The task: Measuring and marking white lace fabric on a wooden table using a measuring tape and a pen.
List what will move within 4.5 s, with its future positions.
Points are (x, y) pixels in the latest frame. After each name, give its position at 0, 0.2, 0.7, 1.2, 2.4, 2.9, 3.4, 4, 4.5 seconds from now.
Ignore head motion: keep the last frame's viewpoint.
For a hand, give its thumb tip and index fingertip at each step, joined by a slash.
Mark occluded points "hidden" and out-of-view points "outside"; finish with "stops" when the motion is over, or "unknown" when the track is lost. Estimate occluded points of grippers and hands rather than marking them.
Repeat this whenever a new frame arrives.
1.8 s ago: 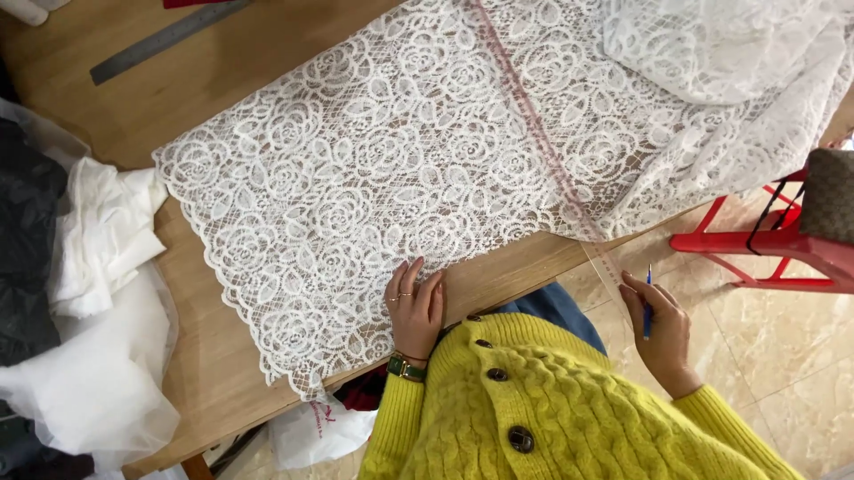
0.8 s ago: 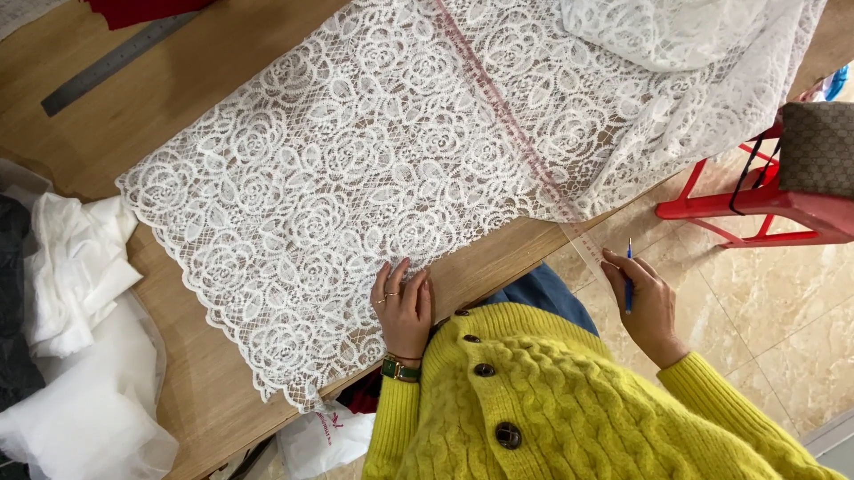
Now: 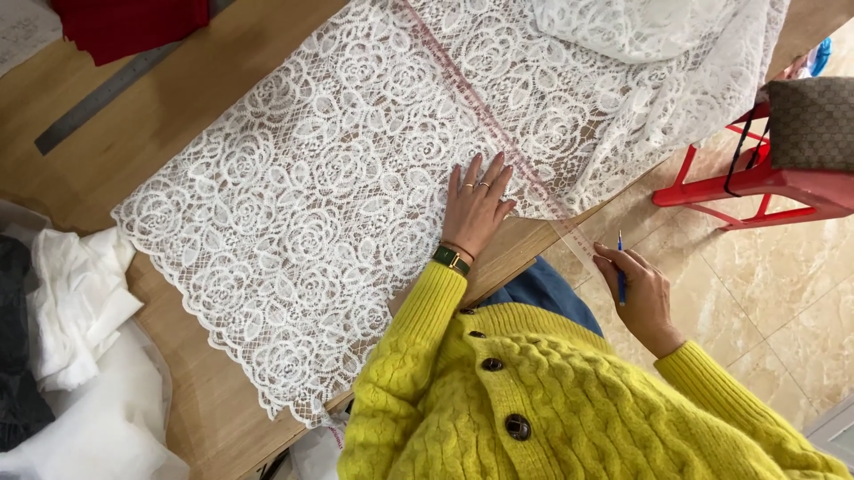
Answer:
clear ruler with red markings: (491, 123) (489, 121) (488, 122) (493, 124) (570, 113) (459, 123) (347, 204) (312, 242) (316, 245)
blue pen: (621, 271) (620, 268) (618, 264) (633, 267) (663, 246) (602, 238) (517, 251) (500, 274) (485, 272)
white rose-patterned lace fabric: (414, 153) (414, 153) (414, 153) (414, 153) (414, 153) (414, 153) (414, 153) (414, 153) (383, 150)
left hand: (515, 200)/(510, 167) (516, 199)/(509, 165) (514, 199)/(508, 165) (522, 223)/(521, 174) (521, 228)/(521, 206) (445, 275)/(423, 247) (365, 362)/(330, 361) (315, 400)/(293, 405) (292, 395)/(297, 407)
right hand: (595, 260)/(593, 248) (595, 260)/(594, 247) (592, 256)/(592, 244) (609, 252)/(602, 240) (646, 223)/(638, 215) (584, 224)/(576, 217) (496, 243)/(486, 235) (479, 271)/(471, 264) (463, 269)/(455, 263)

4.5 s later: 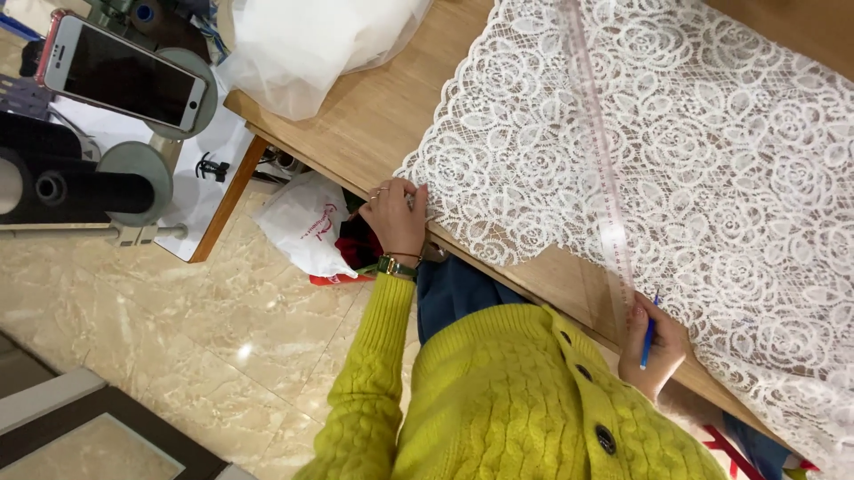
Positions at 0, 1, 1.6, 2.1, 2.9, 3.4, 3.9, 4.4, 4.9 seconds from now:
clear ruler with red markings: (599, 153) (629, 139) (635, 128) (641, 147) stops
blue pen: (650, 332) (662, 325) (692, 317) (824, 309) outside outside outside outside outside
white rose-patterned lace fabric: (681, 173) (707, 177) (707, 174) (732, 188) (697, 194) (695, 181) (697, 179) (711, 175) (711, 175)
left hand: (423, 186)/(414, 196) (426, 173)/(421, 162) (424, 162)/(415, 160) (432, 145)/(416, 150) (436, 155)/(437, 137) (447, 145)/(437, 139) (431, 142)/(428, 137) (541, 142)/(528, 102) (536, 142)/(524, 103)
right hand: (642, 310)/(640, 298) (657, 305)/(654, 296) (688, 296)/(681, 297) (822, 289)/(809, 275) outside outside outside outside outside

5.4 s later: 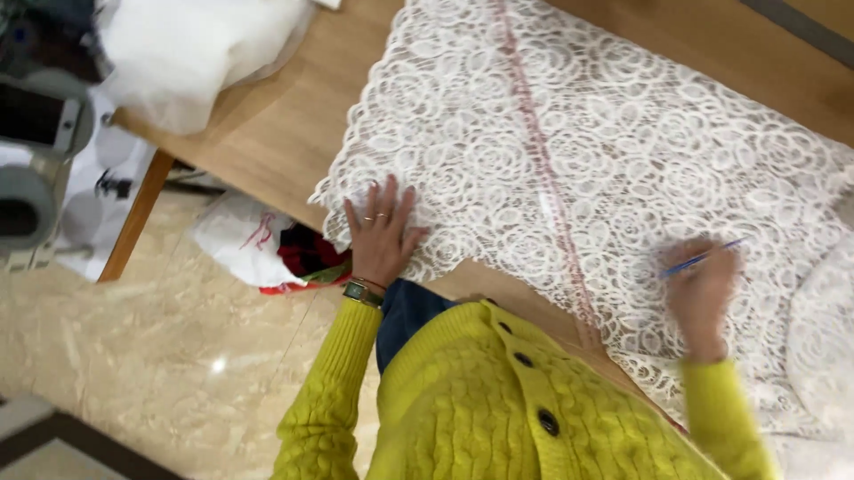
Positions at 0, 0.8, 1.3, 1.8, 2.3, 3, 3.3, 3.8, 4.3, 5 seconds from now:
clear ruler with red markings: (543, 167) (545, 151) (428, 104) (373, 138) (373, 135) (373, 133) (372, 131) (373, 136) (364, 141) (362, 148)
blue pen: (699, 259) (590, 303) (475, 270) (502, 260) (502, 257) (411, 217) (359, 179) (361, 173) (357, 176) (429, 260)
left hand: (428, 230)/(412, 187) (370, 207)/(345, 181) (382, 195)/(386, 175) (319, 227)/(310, 248) (325, 214)/(310, 234) (330, 216)/(312, 213) (331, 209)/(341, 198) (327, 209)/(343, 188) (325, 210)/(340, 185) (317, 219)/(309, 200)
right hand: (681, 253)/(679, 251) (559, 283)/(577, 306) (445, 259)/(460, 270) (477, 250)/(490, 262) (476, 249)/(487, 258) (393, 219)/(394, 216) (339, 184)/(348, 182) (343, 174)/(349, 175) (342, 183)/(351, 182) (408, 258)/(414, 257)

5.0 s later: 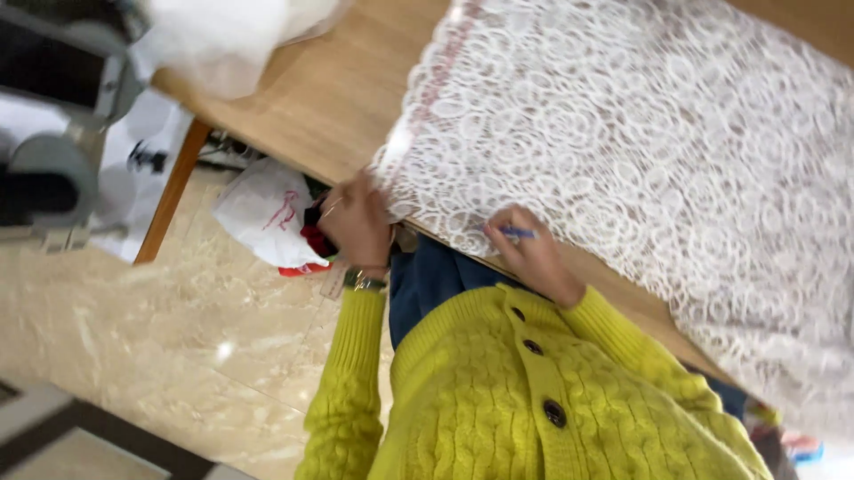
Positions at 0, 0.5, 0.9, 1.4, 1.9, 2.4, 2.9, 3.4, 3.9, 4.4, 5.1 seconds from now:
clear ruler with red markings: (422, 113) (520, 144) (598, 207) (601, 209) (592, 217) (601, 219) (606, 221) (620, 228) (616, 231) (616, 231) (592, 234)
blue pen: (508, 231) (653, 301) (692, 299) (693, 266) (692, 268) (658, 268) (659, 273) (756, 368) outside (814, 357) (748, 281)
white rose-patterned lace fabric: (654, 147) (654, 147) (654, 147) (654, 147) (654, 147) (654, 147) (654, 147) (670, 176) (687, 186) (704, 204) (680, 173)
left hand: (377, 190)/(371, 169) (367, 191)/(347, 204) (499, 153)/(467, 145) (396, 145)/(393, 125) (400, 150)/(399, 122) (405, 151)/(407, 124) (413, 151)/(411, 126) (613, 282)/(636, 257) (671, 322)/(681, 307) (689, 342)/(652, 323) (659, 315)/(640, 275)
right hand: (485, 229)/(491, 228) (649, 292)/(633, 280) (684, 285)/(681, 284) (660, 250)/(677, 255) (648, 256)/(674, 262) (631, 253)/(644, 258) (623, 263)/(641, 267) (730, 363)/(748, 363) (844, 302)/outside (779, 362)/(773, 347) (715, 299)/(725, 275)

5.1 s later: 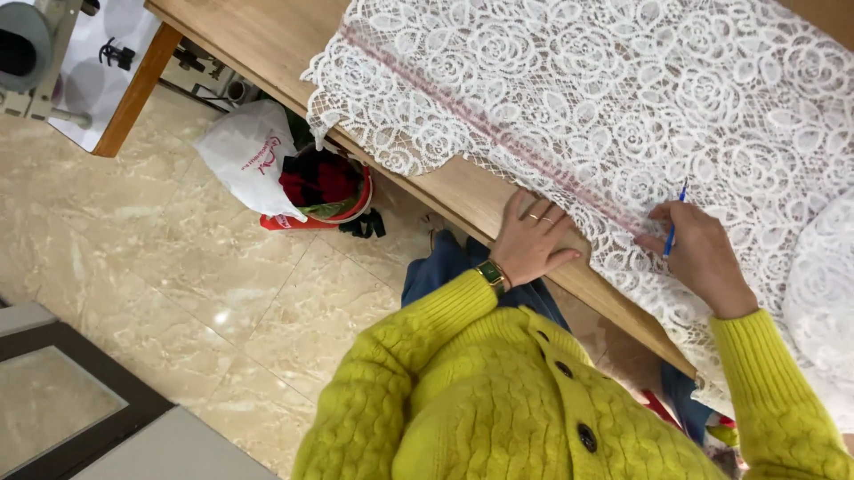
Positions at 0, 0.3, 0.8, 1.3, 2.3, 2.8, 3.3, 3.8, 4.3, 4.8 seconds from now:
clear ruler with red markings: (496, 133) (503, 101) outside outside stops
blue pen: (674, 223) (694, 197) (794, 23) outside outside outside outside outside outside outside
white rose-patterned lace fabric: (614, 113) (614, 113) (575, 84) (571, 60) (570, 73) (565, 73) (574, 77) (571, 88) (596, 120) (598, 117)
left hand: (581, 252)/(573, 217) (521, 201)/(501, 170) (442, 149)/(402, 113) (436, 111)/(384, 88) (427, 113)/(373, 86) (428, 120)/(371, 93) (418, 122)/(394, 109) (416, 130)/(389, 109) (418, 135)/(403, 129) (421, 143)/(406, 141)
right hand: (639, 241)/(653, 218) (677, 192)/(673, 192) outside/(777, 8) outside outside outside outside outside outside outside

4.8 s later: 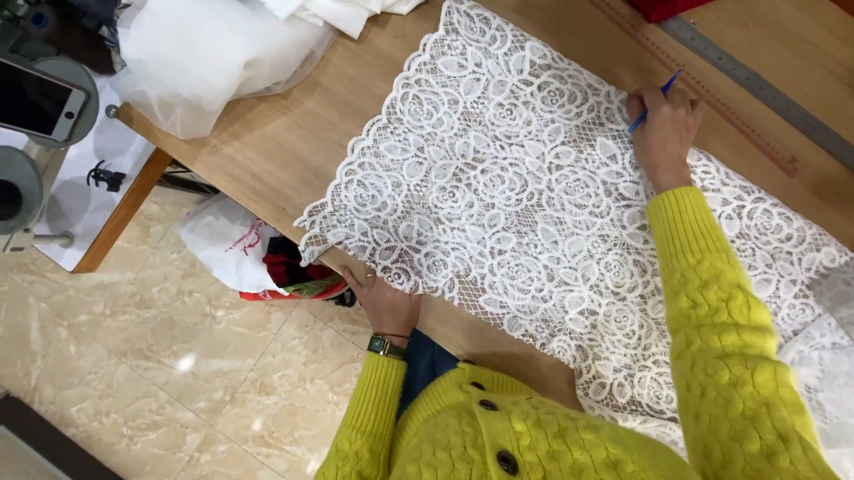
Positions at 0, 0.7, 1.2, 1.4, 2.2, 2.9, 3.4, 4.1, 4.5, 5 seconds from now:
blue pen: (654, 103) (853, 295) outside outside (823, 258) (831, 252) (830, 248) outside outside (810, 262)
white rose-patterned lace fabric: (580, 233) (610, 245) (610, 245) (610, 245) (600, 245) (590, 247) (602, 245) (619, 259) (616, 259) (627, 263)
translucent grey set square: (833, 291) (833, 291) outside outside hidden hidden hidden hidden hidden hidden
left hand: (418, 269)/(403, 263) (388, 248)/(345, 240) (490, 316)/(452, 302) (537, 354)/(536, 347) (572, 389)/(579, 361) (563, 393)/(574, 371) (575, 391)/(571, 367) (547, 313)/(533, 277) (506, 290)/(485, 262) (524, 280)/(506, 239)
right hand: (638, 98)/(635, 105) (801, 287)/(837, 269) (842, 283)/outside (834, 243)/outside (811, 239)/(820, 243) (829, 231)/(825, 242) (814, 228)/(827, 234) (849, 274)/outside outside (790, 248)/(818, 229)

